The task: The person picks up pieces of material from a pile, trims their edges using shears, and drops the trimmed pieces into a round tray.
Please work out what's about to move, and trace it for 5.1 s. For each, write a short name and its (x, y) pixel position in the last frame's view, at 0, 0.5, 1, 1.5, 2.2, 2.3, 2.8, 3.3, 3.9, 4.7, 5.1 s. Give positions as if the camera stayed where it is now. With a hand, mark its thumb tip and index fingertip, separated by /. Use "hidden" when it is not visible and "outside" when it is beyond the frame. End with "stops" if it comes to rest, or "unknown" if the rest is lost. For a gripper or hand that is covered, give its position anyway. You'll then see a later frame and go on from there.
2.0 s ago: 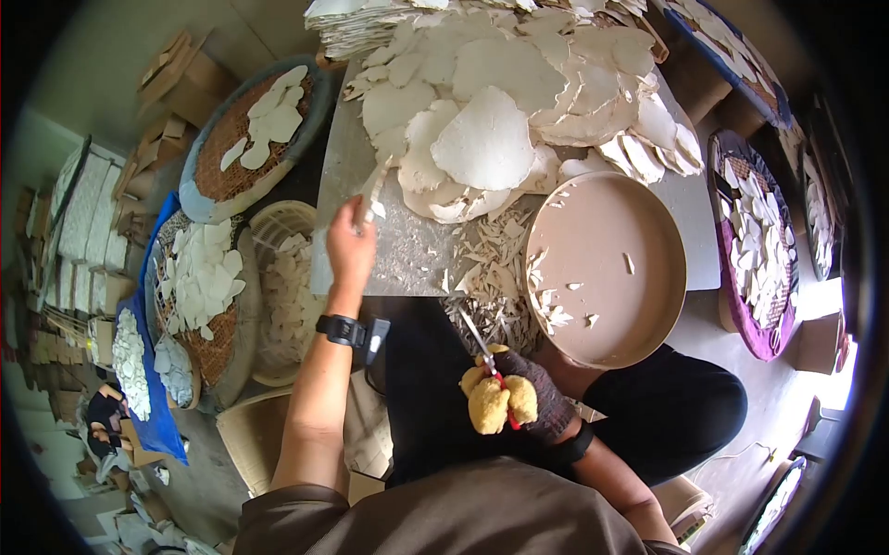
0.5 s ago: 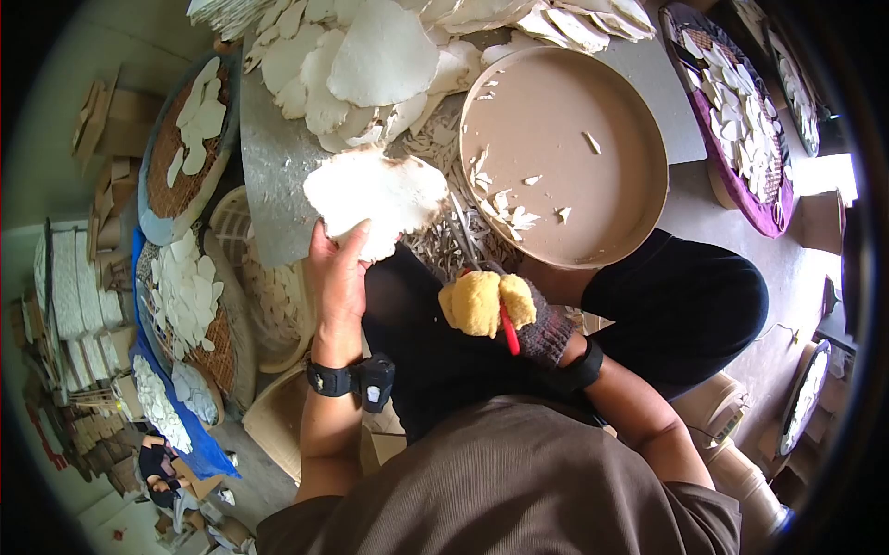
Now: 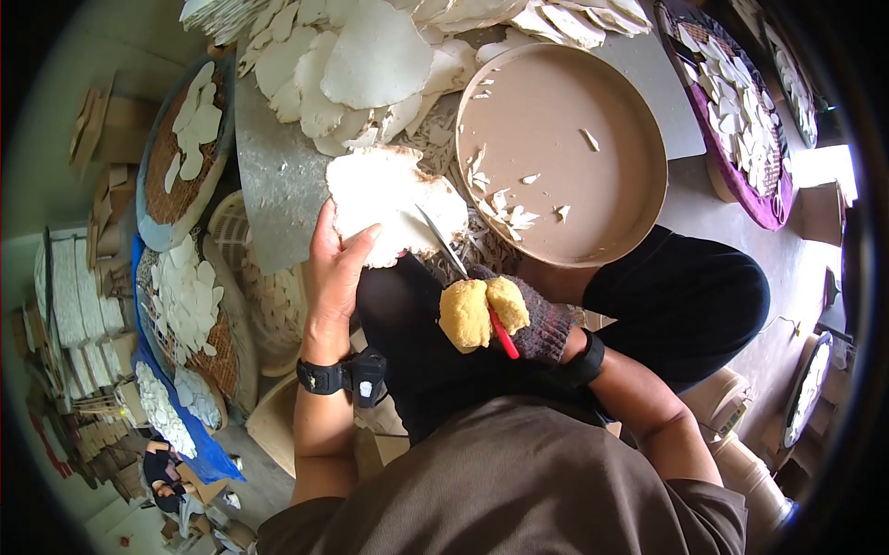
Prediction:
red-handled shears with yellow padding: (475, 291) (475, 290) (470, 275) (467, 269) (479, 256) (481, 254) (488, 250) (474, 265) (475, 269) stops
large ragged white slice: (392, 204) (363, 177) (374, 204) (377, 200) (372, 190) (391, 209) (424, 228) (392, 219) (384, 219) (396, 232) (396, 238)
left hand: (377, 225)/(367, 191) (345, 209)/(346, 181) (364, 210)/(363, 211) (371, 205)/(369, 205) (363, 228)/(358, 208) (380, 248)/(372, 224) (418, 274)/(408, 249) (388, 247)/(352, 217) (379, 249)/(349, 220) (383, 261)/(360, 225) (383, 265)/(361, 226)
right hand: (471, 327)/(454, 301) (473, 330)/(463, 299) (466, 311)/(442, 288) (462, 308)/(439, 281) (468, 292)/(453, 267) (467, 299)/(453, 267) (469, 305)/(460, 262) (467, 307)/(457, 281) (472, 309)/(459, 291) (466, 303)/(457, 283) (467, 306)/(452, 287)

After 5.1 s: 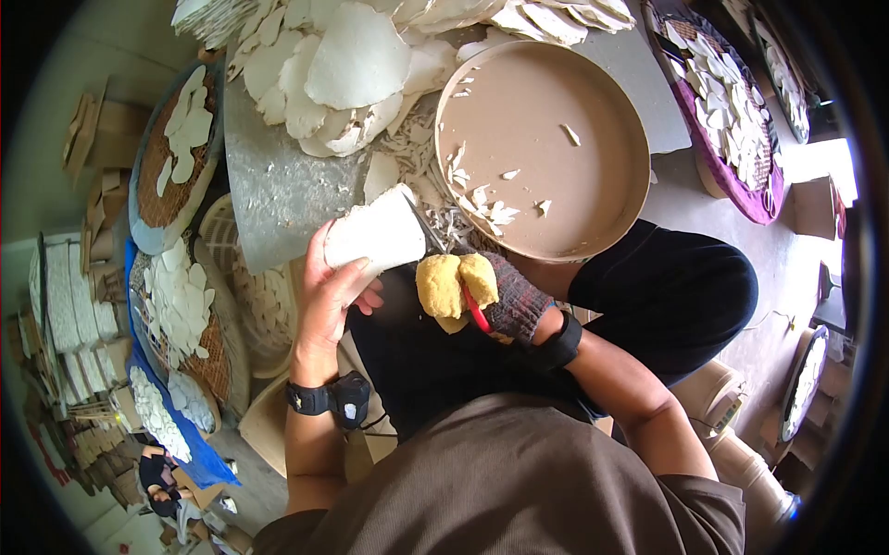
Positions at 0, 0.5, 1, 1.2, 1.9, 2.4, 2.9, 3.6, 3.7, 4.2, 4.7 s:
red-handled shears with yellow padding: (450, 266) (441, 277) (439, 280) (441, 276) (445, 269) (453, 261) (455, 275) (462, 285) (453, 293) (454, 287) (462, 269)
large ragged white slice: (376, 234) (350, 223) (355, 224) (364, 225) (377, 239) (380, 235) (370, 231) (344, 223) (335, 214) (335, 213) (358, 234)
left hand: (363, 260)/(343, 223) (322, 234)/(298, 216) (372, 232)/(367, 213) (379, 239)/(368, 213) (387, 253)/(379, 228) (371, 250)/(360, 221) (354, 244)/(344, 215) (322, 233)/(323, 219) (320, 233)/(320, 222) (333, 230)/(333, 221) (339, 243)/(320, 216)
right hand: (447, 300)/(432, 282) (442, 313)/(430, 298) (438, 323)/(425, 298) (440, 314)/(427, 295) (435, 301)/(424, 288) (440, 303)/(427, 271) (456, 313)/(444, 289) (463, 320)/(449, 300) (460, 336)/(438, 308) (461, 320)/(445, 292) (462, 305)/(446, 284)

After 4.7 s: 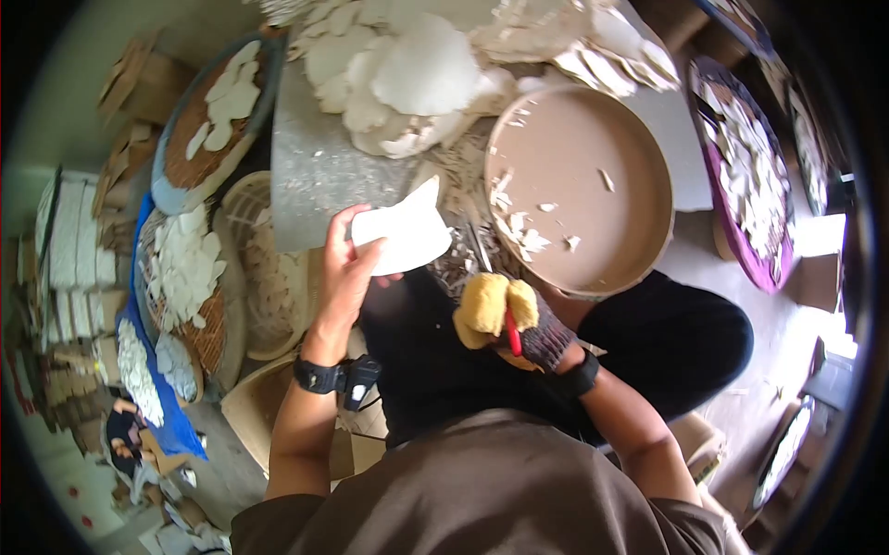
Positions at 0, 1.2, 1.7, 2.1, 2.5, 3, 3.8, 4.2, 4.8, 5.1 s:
red-handled shears with yellow padding: (493, 286) (478, 298) (495, 277) (488, 281) (483, 285) (487, 281) (479, 287) (484, 284) (484, 295) (467, 300)
small white offcut: hidden (416, 172) (451, 231) (441, 221) (434, 221) (445, 230) (442, 219) (454, 232) (354, 235) hidden
left hand: (385, 239)/(368, 209) (406, 198)/(402, 196) (440, 248)/(432, 226) (429, 231)/(405, 211) (432, 230)/(421, 212) (438, 236)/(428, 211) (432, 221)/(432, 202) (447, 229)/(448, 209) (346, 230)/(351, 218) (358, 154)/(351, 124)
right hand: (487, 319)/(475, 297) (473, 321)/(467, 298) (472, 326)/(468, 285) (475, 319)/(471, 292) (473, 319)/(470, 300) (470, 319)/(465, 288) (466, 319)/(461, 297) (474, 316)/(470, 299) (479, 326)/(479, 306) (465, 342)/(457, 304)

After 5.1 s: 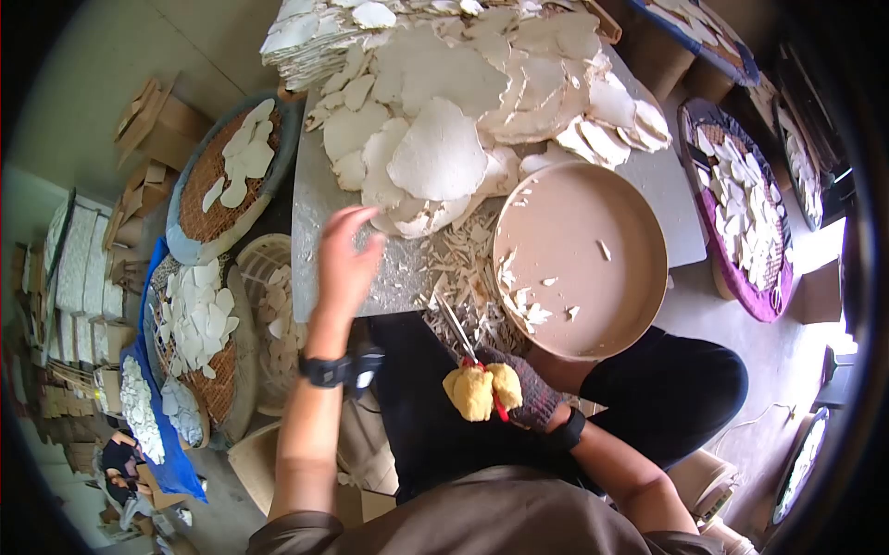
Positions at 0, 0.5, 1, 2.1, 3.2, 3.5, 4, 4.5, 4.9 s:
red-handled shears with yellow padding: (476, 369) (507, 360) (527, 347) (495, 361) (492, 364) (493, 364) (496, 363) (491, 372) (481, 381)
large rounded white slice: (436, 151) (389, 155) (458, 318) (426, 313) (430, 310) (434, 322) (434, 326) (422, 313) (431, 323)
left hand: (377, 238)/(371, 210) (373, 191)/(371, 180) (461, 359)/(426, 323) (419, 339)/(385, 298) (415, 327)/(388, 293) (419, 336)/(394, 294) (425, 339)/(408, 297) (417, 323)/(420, 287) (388, 323)/(423, 308)
right hand: (475, 407)/(467, 372) (498, 387)/(495, 366) (505, 379)/(507, 347) (486, 387)/(484, 374) (478, 392)/(479, 371) (484, 388)/(484, 373) (488, 391)/(487, 374) (479, 403)/(467, 375) (479, 409)/(478, 374)

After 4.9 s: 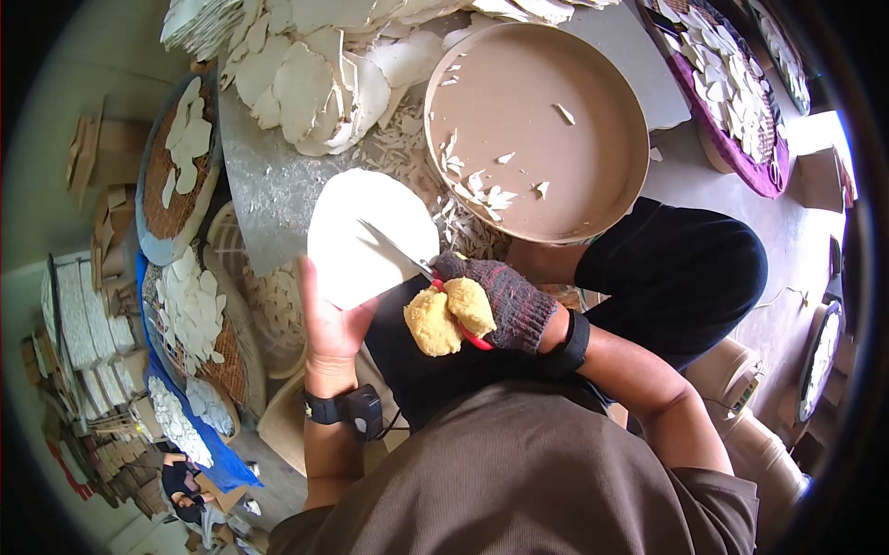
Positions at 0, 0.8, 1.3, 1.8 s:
red-handled shears with yellow padding: (440, 290) (453, 258) stops
left hand: (310, 249)/(352, 221) (386, 261)/(367, 235) (383, 261)/(363, 235) (352, 257)/(317, 236)
right hand: (445, 324)/(436, 281) (443, 295)/(432, 273) (444, 297)/(438, 266) (448, 289)/(441, 271)

